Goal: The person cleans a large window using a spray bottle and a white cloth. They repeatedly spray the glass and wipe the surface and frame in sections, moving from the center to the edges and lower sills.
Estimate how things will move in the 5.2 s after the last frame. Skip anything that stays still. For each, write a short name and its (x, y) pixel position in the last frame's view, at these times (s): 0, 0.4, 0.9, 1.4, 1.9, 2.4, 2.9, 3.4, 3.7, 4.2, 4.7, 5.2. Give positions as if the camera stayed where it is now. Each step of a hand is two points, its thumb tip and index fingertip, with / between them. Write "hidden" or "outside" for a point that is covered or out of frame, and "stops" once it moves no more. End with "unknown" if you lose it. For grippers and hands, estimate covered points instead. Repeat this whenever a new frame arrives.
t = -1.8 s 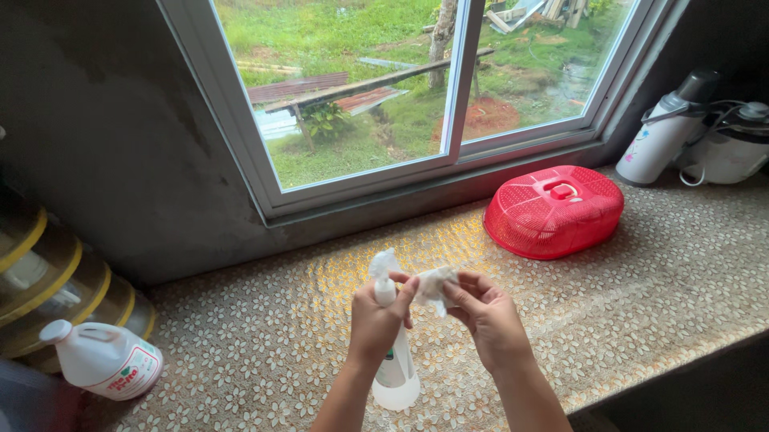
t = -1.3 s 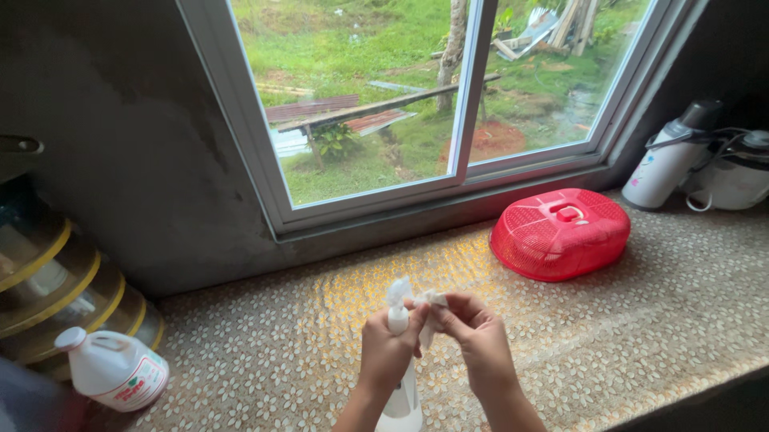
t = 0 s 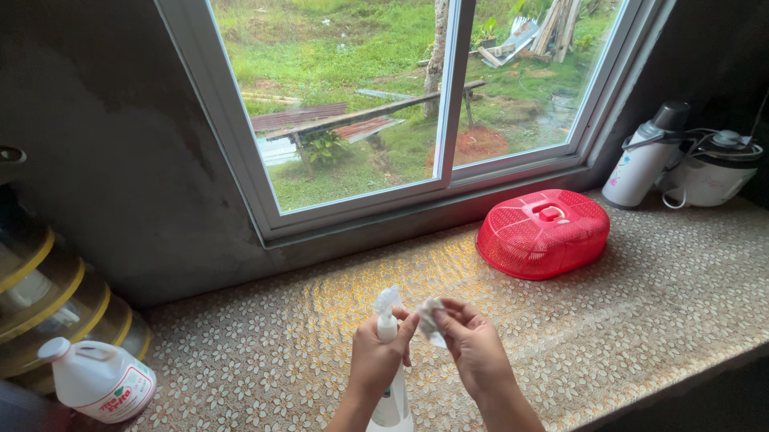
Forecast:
translucent white spray bottle: (389, 374) (394, 376) (376, 376) (345, 372) (329, 346) (342, 294) (355, 254) (340, 250) (314, 263) (301, 276) (325, 261) (306, 263)
small crumpled white cloth: (431, 320) (428, 308) (411, 316) (380, 322) (380, 308) (389, 261) (393, 244) (433, 195) (385, 205) (339, 212) (430, 196) (430, 195)
left hand: (417, 319)/(416, 324) (430, 324)/(427, 328) (404, 325)/(402, 320) (375, 328)/(368, 327) (353, 312)/(344, 312) (359, 264)/(356, 268) (369, 223)/(362, 233) (354, 229)/(352, 233) (331, 245)/(327, 250) (319, 260)/(315, 265) (342, 246)/(338, 252) (323, 247)/(320, 253)
right hand: (443, 312)/(440, 301) (437, 309)/(441, 300) (423, 315)/(419, 306) (391, 320)/(388, 314) (389, 306)/(388, 303) (395, 262)/(396, 259) (397, 243)/(399, 242) (434, 196)/(437, 194) (385, 207)/(385, 207) (342, 214)/(343, 212) (430, 197)/(431, 196) (428, 198)/(430, 196)

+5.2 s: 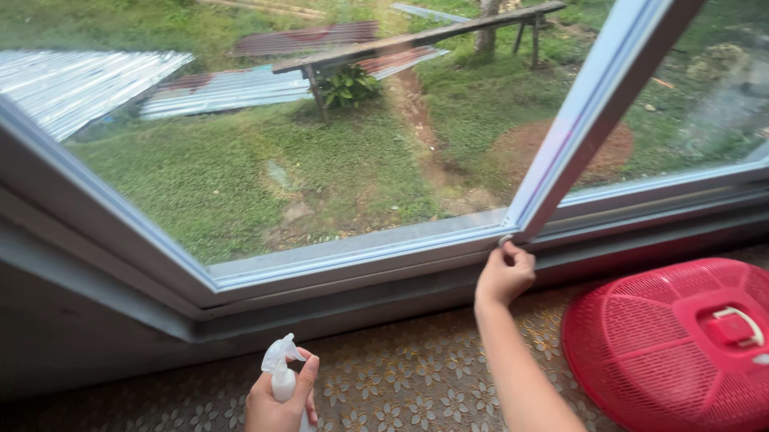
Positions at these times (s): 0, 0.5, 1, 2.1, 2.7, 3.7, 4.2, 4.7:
translucent white spray bottle: (286, 392) outside outside outside outside outside outside outside
small crumpled white cloth: (505, 242) (344, 278) (318, 295) (250, 304) (271, 298) (240, 313) (320, 293) (474, 269)
left hand: (317, 359)/(313, 361) (251, 412)/(252, 415) outside/(232, 431) outside outside outside outside (301, 430)/(294, 426)
right hand: (501, 247)/(505, 245) (342, 282)/(345, 277) (321, 297)/(323, 296) (251, 306)/(255, 311) (276, 300)/(281, 303) (242, 313)/(246, 311) (321, 293)/(326, 293) (481, 267)/(484, 267)

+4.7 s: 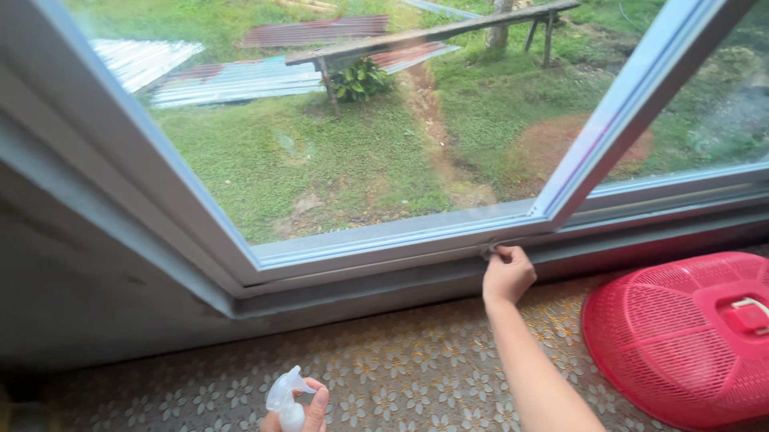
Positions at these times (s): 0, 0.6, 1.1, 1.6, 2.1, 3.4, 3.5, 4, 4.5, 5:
translucent white spray bottle: (290, 413) (315, 386) (260, 429) outside outside (176, 376) (162, 379) outside outside outside
small crumpled white cloth: (489, 251) (527, 234) (354, 262) (270, 277) (233, 249) (238, 259) (222, 245) (177, 191) (269, 277) (201, 211)
left hand: (324, 394)/(316, 391) (348, 372)/(342, 370) (295, 402)/(288, 398) outside/(220, 429) outside/(223, 431) (192, 309)/(199, 322) (178, 300)/(186, 312) (173, 384)/(185, 385) (152, 415)/(172, 409) (148, 414)/(167, 408)
right hand: (496, 249)/(498, 249) (525, 235)/(528, 233) (354, 264)/(358, 266) (270, 279)/(273, 281) (235, 251)/(237, 256) (253, 270)/(232, 259) (238, 258)/(215, 247) (188, 205)/(167, 194) (283, 283)/(263, 277) (211, 222)/(201, 220)

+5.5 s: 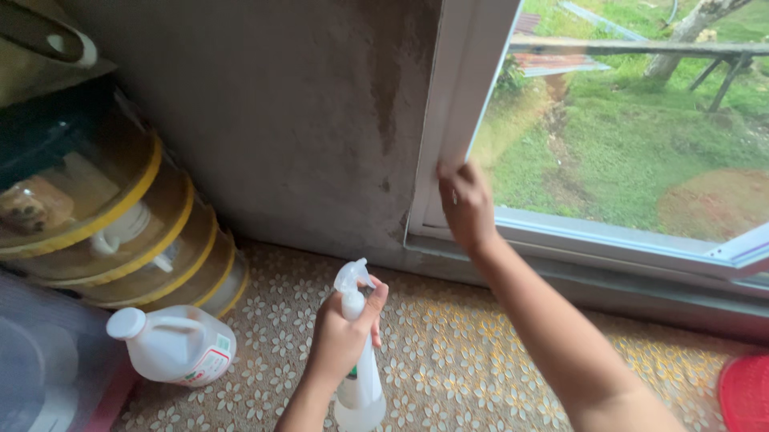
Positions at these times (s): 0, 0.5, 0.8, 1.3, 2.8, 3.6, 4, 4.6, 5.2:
translucent white spray bottle: (357, 349) (353, 349) (373, 310) (409, 190) outside outside outside outside (471, 2)
small crumpled white cloth: (442, 172) (433, 226) (451, 150) outside outside hidden outside outside outside
left hand: (385, 287)/(384, 292) (379, 295)/(379, 298) (404, 253)/(401, 262) (472, 91)/(453, 126) outside unknown
right hand: (445, 179)/(438, 168) (441, 238)/(426, 224) (459, 164)/(444, 149) outside outside unknown

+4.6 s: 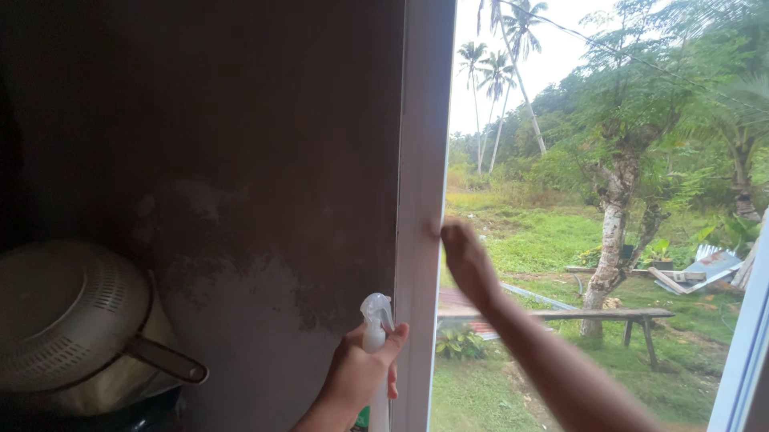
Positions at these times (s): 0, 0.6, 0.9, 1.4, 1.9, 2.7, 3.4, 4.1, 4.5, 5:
translucent white spray bottle: (376, 382) (382, 389) (392, 415) outside outside outside outside outside outside hidden
small crumpled white cloth: (436, 229) (445, 202) (437, 292) (437, 381) outside outside outside outside outside hidden
left hand: (404, 325)/(401, 343) (413, 332)/(409, 348) (423, 352)/(419, 364) (433, 406)/(426, 418) outside outside outside outside outside unknown
right hand: (445, 237)/(441, 230) (448, 203)/(438, 196) (440, 301)/(434, 291) (440, 396)/(434, 382) outside outside outside outside outside unknown

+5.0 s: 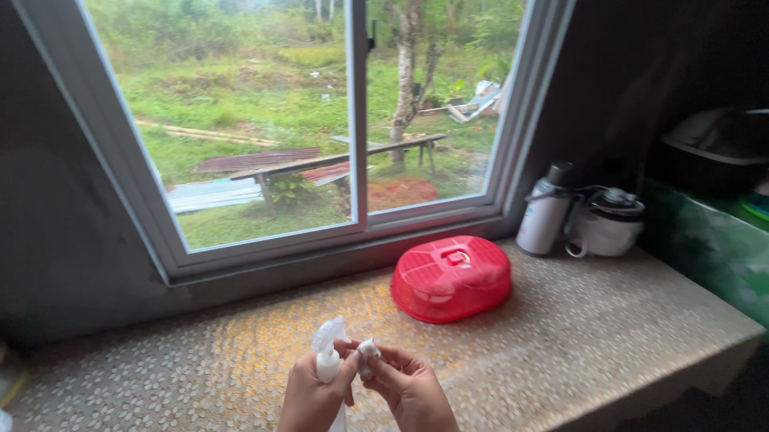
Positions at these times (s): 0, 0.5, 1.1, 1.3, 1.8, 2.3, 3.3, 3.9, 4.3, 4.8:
translucent white spray bottle: (329, 394) outside outside outside outside outside (571, 242) (518, 222) (493, 223) (490, 213)
small crumpled white cloth: (367, 356) outside outside outside outside outside (607, 224) (541, 216) (515, 238) (501, 234)
left hand: (358, 357)/(361, 356) outside outside outside outside outside/(742, 393) (567, 205)/(561, 207) (510, 187)/(507, 197) (488, 189)/(485, 201) (488, 182)/(485, 194)
right hand: (378, 359)/(367, 348) outside outside outside outside outside (620, 229)/(610, 226) (551, 219)/(544, 217) (524, 238)/(516, 238) (509, 233)/(501, 233)

